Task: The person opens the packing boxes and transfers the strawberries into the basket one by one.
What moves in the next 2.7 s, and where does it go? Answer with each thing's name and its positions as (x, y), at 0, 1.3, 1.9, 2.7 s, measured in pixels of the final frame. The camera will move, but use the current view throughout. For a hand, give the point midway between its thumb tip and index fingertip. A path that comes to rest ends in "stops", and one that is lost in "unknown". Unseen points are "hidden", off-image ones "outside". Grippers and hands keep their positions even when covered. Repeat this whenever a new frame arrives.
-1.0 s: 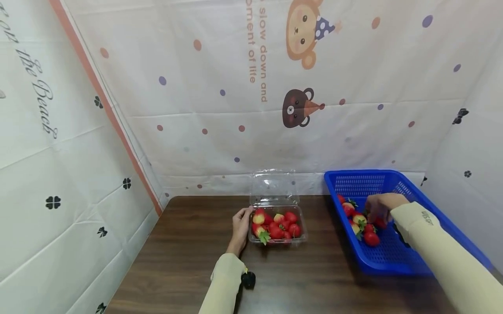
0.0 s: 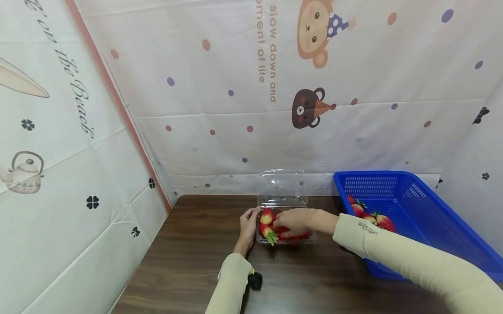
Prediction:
round red strawberry: (282, 231) (386, 188) (391, 211) (404, 218)
right hand: (283, 237) (391, 201) (395, 218) (294, 212)

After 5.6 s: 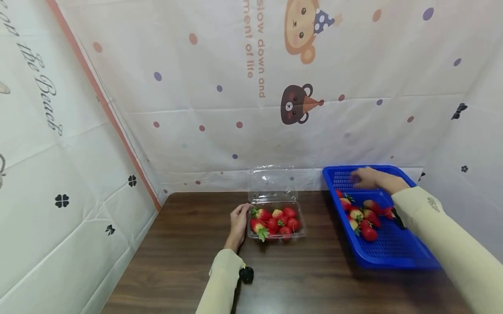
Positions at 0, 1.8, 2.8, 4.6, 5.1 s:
leafy strawberry with pale top: (259, 229) (356, 157) hidden (354, 207) (371, 229)

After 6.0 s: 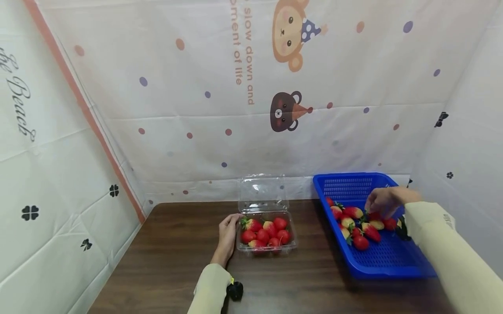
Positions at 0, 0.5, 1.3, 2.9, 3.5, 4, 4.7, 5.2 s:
red strawberry with pale end: (270, 228) (270, 228) (264, 229) (349, 200) (362, 212) (369, 211) stops
right hand: (374, 213) (338, 182) (267, 235) (353, 208) (367, 216) (334, 195) (275, 240) (274, 234)

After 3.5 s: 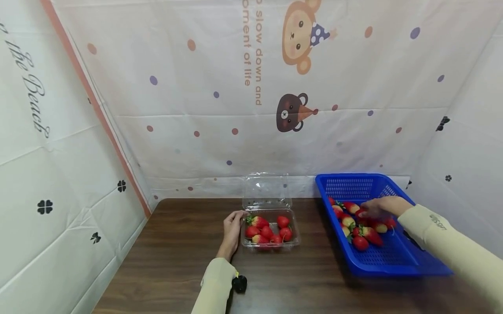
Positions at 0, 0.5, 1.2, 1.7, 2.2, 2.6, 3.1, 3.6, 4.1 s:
round red strawberry: (282, 222) (282, 222) (278, 225) (277, 226) (319, 177) (365, 182) (375, 217) stops
right hand: (367, 215) (336, 195) (279, 237) (278, 231) (319, 183) (369, 190) (376, 217) (310, 187) (286, 240)

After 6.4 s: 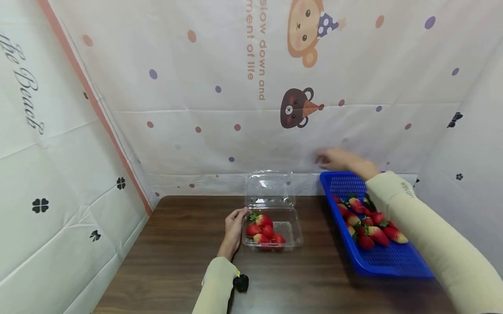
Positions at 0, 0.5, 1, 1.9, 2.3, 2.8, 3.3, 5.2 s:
red strawberry: (267, 231) (268, 231) (277, 225) (373, 190) (365, 203) (357, 206) hidden hidden
right hand: (320, 168) (271, 240) (280, 232) (376, 198) (369, 210) (343, 188) (272, 219) unknown

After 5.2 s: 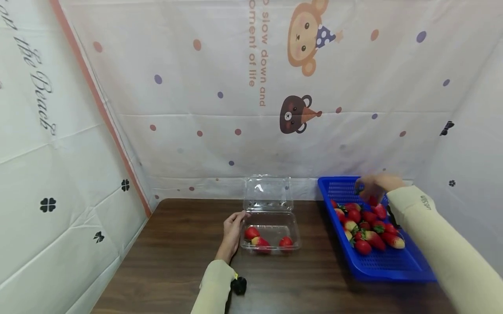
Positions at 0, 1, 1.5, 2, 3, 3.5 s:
small red strawberry: (286, 243) (286, 243) (286, 243) (284, 243) (346, 173) (370, 211)

